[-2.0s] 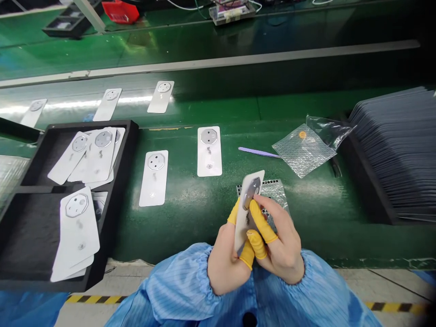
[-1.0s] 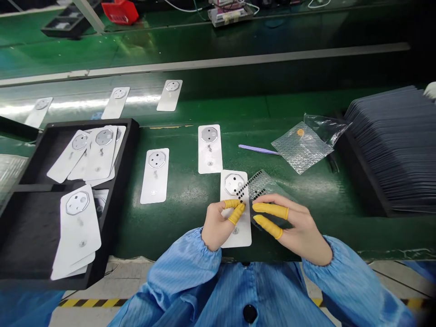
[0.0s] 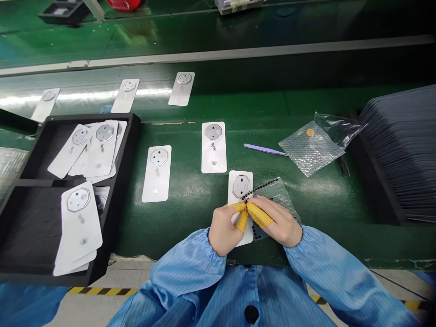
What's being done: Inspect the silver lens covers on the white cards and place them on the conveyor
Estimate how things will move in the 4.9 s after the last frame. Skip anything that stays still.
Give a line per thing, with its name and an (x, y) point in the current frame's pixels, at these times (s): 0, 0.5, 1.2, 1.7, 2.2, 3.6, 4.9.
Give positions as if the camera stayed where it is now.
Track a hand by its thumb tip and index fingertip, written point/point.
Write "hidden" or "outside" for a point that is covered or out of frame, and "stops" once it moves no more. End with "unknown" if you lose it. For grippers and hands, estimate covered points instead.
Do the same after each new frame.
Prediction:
white card with silver lens cover: (240, 207) (222, 213) (242, 216) (241, 213) (244, 227) (151, 185) (151, 185)
white card with silver lens cover: (181, 89) (181, 89) (181, 89) (181, 89) (181, 89) (181, 89) (224, 68)
clear sheet of black dot stickers: (268, 205) (262, 210) (270, 203) (270, 203) (270, 203) (260, 219) (265, 216)
left hand: (243, 214)/(251, 207) (227, 219)/(215, 189) (252, 240)/(246, 200) (251, 240)/(244, 199) (248, 236)/(238, 198) (260, 219)/(253, 210) (235, 68)/(229, 69)
right hand: (257, 216)/(248, 208) (261, 203)/(256, 199) (250, 239)/(243, 217) (247, 239)/(245, 209) (261, 219)/(274, 189) (259, 215)/(249, 208) (267, 196)/(263, 192)

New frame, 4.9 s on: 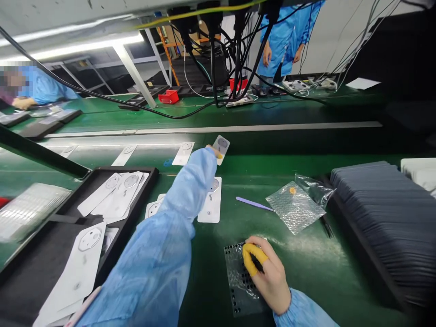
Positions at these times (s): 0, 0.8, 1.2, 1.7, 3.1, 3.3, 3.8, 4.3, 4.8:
white card with silver lens cover: (220, 149) (221, 285) (210, 285) (207, 278) (198, 286) (197, 283) (198, 277) (196, 274) (187, 265)
clear sheet of black dot stickers: (245, 277) (248, 262) stops
left hand: (228, 146)/(226, 145) (231, 322)/(230, 280) (229, 326)/(231, 282) (230, 320)/(232, 274) (219, 272)/(217, 259) (220, 270)/(218, 257) (218, 273)/(220, 265) (215, 259)/(217, 254) (198, 271)/(203, 263)
right hand: (249, 254)/(244, 249) (242, 289)/(237, 277) (230, 309)/(225, 278) (230, 303)/(228, 271) (226, 290)/(227, 266) (228, 283)/(233, 253) (231, 288)/(230, 269) (227, 277)/(225, 253) (249, 207)/(247, 202)

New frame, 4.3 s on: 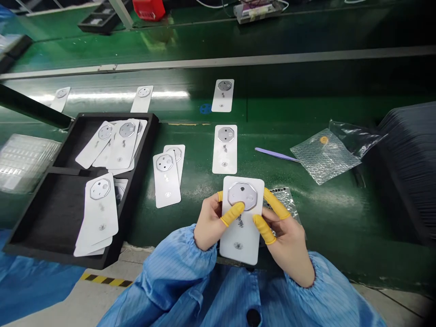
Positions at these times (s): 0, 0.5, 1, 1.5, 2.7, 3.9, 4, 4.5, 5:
white card with silver lens cover: (241, 219) (222, 211) (221, 208) (222, 208) (221, 209) (224, 209) (224, 210) (217, 204) (204, 206)
clear sheet of black dot stickers: (282, 207) (282, 207) (282, 207) (282, 207) (282, 207) (282, 207) (282, 207) (282, 207) (278, 223)
purple plastic pry tool: (277, 154) (276, 153) (239, 200) (242, 200) (244, 198) (248, 201) (245, 198) (289, 152) (291, 153)
left hand: (245, 204)/(242, 200) (220, 214)/(223, 208) (220, 215)/(222, 211) (218, 221)/(224, 207) (218, 217)/(221, 217) (218, 222)/(223, 216) (221, 220)/(223, 211) (217, 208)/(207, 187) (211, 206)/(203, 184)
right hand: (256, 220)/(255, 198) (273, 156)/(269, 151) (251, 208)/(233, 200) (251, 208)/(238, 205) (253, 211)/(236, 206) (248, 209)/(240, 212) (250, 206)/(233, 206) (284, 156)/(276, 149) (275, 218)/(268, 208)

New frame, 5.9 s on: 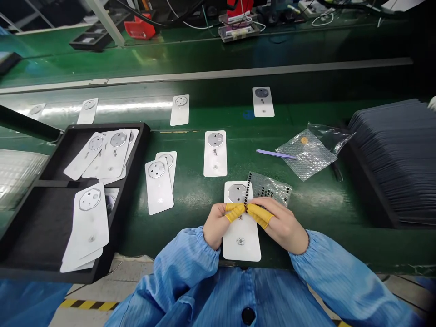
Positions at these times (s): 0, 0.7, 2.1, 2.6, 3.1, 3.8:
white card with silver lens cover: (240, 221) (221, 211) (232, 226) (229, 225) (229, 219) (230, 226)
left hand: (250, 210)/(251, 211) (228, 207)/(211, 180) (242, 226)/(249, 220) (237, 230)/(243, 217) (239, 227)/(246, 218) (236, 213)/(243, 207)
right hand: (255, 215)/(246, 208) (253, 202)/(249, 199) (254, 227)/(238, 218) (244, 237)/(236, 221) (245, 238)/(234, 214) (252, 218)/(260, 188)

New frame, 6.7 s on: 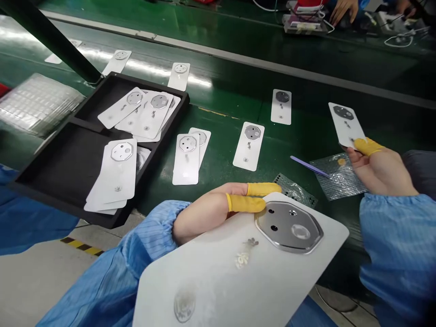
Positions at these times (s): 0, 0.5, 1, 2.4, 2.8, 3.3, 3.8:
white card with silver lens cover: (245, 263) (235, 241) (210, 230) (232, 213) (232, 211) (237, 212) (232, 204)
white card with silver lens cover: (348, 127) (264, 124) (147, 117) (162, 119) stops
purple plastic pry tool: (310, 167) (310, 167) (310, 167) (255, 197) (251, 201) (254, 202) (312, 169)
left hand: (281, 199)/(294, 201) (243, 212)/(251, 202) (213, 200)/(215, 188) (227, 214)/(230, 210) (226, 215)/(231, 206) (227, 222)/(232, 212) (225, 210)/(231, 197)
right hand: (359, 139)/(358, 140) (274, 143)/(278, 116) (147, 129)/(152, 124) (265, 212)/(250, 196) (263, 217)/(245, 196) (258, 213)/(241, 201) (309, 173)/(304, 161)

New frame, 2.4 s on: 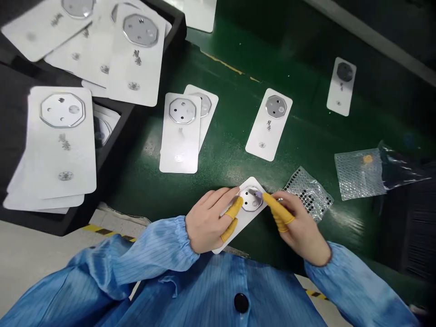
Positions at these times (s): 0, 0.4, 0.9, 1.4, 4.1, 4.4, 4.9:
white card with silver lens cover: (240, 213) (240, 212) (244, 211) (240, 201) (195, 139) stops
white card with silver lens cover: (341, 86) (341, 86) (341, 86) (341, 86) hidden (277, 184) (274, 216)
clear sheet of black dot stickers: (307, 196) (307, 196) (307, 196) (307, 196) (307, 196) (307, 196) (298, 206)
purple plastic pry tool: (272, 198) (266, 201) (270, 205) (358, 172) (354, 173) stops
left hand: (234, 216)/(236, 209) (233, 216)/(239, 204) (232, 223)/(237, 209) (231, 208)/(240, 194) (242, 170)/(227, 140) (294, 194)/(248, 135) (299, 221)/(286, 214)
right hand: (279, 214)/(266, 196) (274, 218)/(258, 194) (271, 215)/(251, 199) (346, 174)/(343, 158) unknown

